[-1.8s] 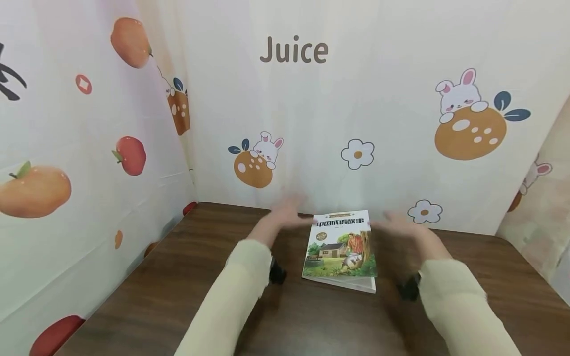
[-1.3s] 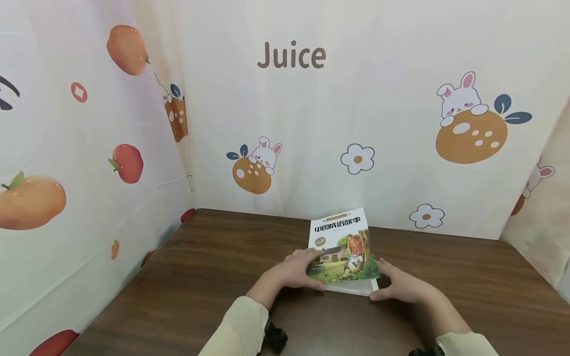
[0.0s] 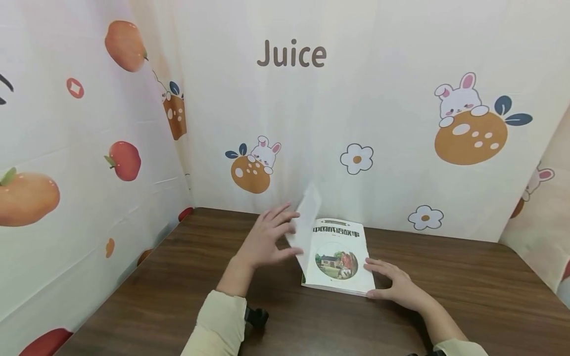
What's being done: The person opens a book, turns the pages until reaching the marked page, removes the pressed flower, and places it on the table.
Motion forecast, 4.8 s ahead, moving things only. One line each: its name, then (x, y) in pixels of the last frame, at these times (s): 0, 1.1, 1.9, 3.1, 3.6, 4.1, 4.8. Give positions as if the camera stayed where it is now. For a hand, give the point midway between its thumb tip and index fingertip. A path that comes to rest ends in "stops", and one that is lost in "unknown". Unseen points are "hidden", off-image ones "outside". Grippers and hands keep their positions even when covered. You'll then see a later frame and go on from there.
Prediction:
illustrated paperback book: (330, 252) (314, 252) stops
left hand: (299, 245) (319, 265) (324, 271) (339, 286) (335, 268) (303, 227) (260, 237)
right hand: (367, 281) (368, 280) (369, 277) (367, 273) (374, 259) (372, 261) (371, 264)

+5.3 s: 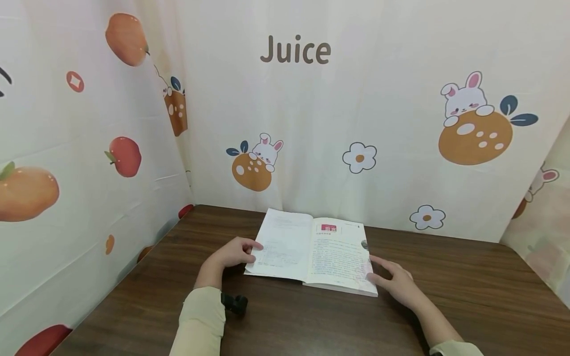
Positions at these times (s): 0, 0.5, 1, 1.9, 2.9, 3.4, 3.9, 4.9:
left hand: (258, 256) (288, 256) (313, 266) (315, 271) (321, 266) (351, 281) (360, 276) (335, 233)

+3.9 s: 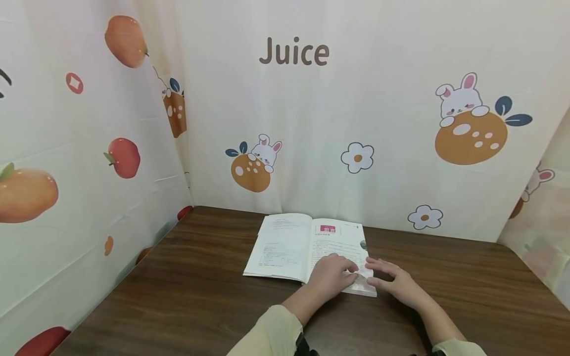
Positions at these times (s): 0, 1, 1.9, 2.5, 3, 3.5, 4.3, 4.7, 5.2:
left hand: (358, 276) (333, 233) (269, 228) (250, 255) (253, 260) (307, 255) (311, 263) (315, 264) (328, 262)

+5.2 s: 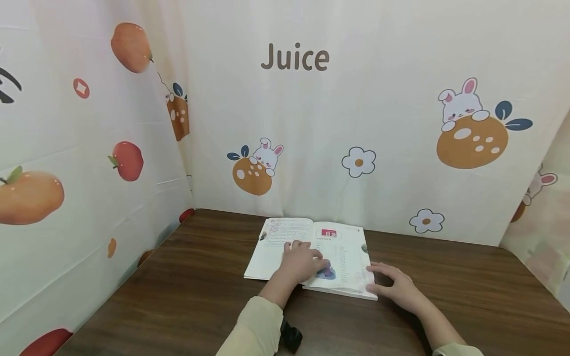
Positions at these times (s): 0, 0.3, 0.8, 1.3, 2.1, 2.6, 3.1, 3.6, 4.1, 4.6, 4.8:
left hand: (328, 265) (351, 283) (349, 275) (339, 251) (300, 224) (272, 238) (257, 258) (251, 273) (283, 245) (314, 260) (314, 262)
right hand: (369, 279) (368, 277) (376, 263) (370, 274) stops

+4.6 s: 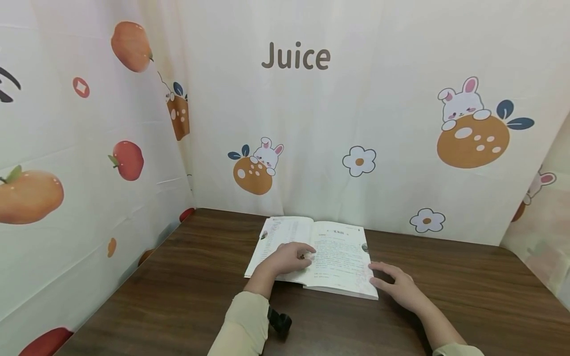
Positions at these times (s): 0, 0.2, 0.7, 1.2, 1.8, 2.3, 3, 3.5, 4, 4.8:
left hand: (314, 260) (315, 262) (323, 272) (326, 277) (330, 280) (331, 280) (341, 264) (317, 232) (287, 226) (256, 246)
right hand: (370, 275) (370, 275) (373, 275) (371, 279) (370, 279) (368, 275) (380, 261) stops

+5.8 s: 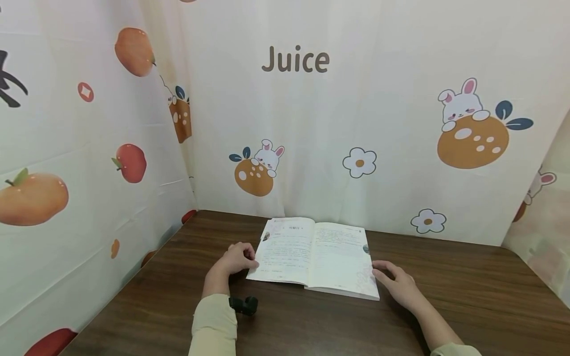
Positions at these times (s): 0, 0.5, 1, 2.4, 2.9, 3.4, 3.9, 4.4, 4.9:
left hand: (256, 262) (312, 260) (315, 266) (340, 268) (355, 277) (347, 259) (317, 235) (284, 232) (257, 252)

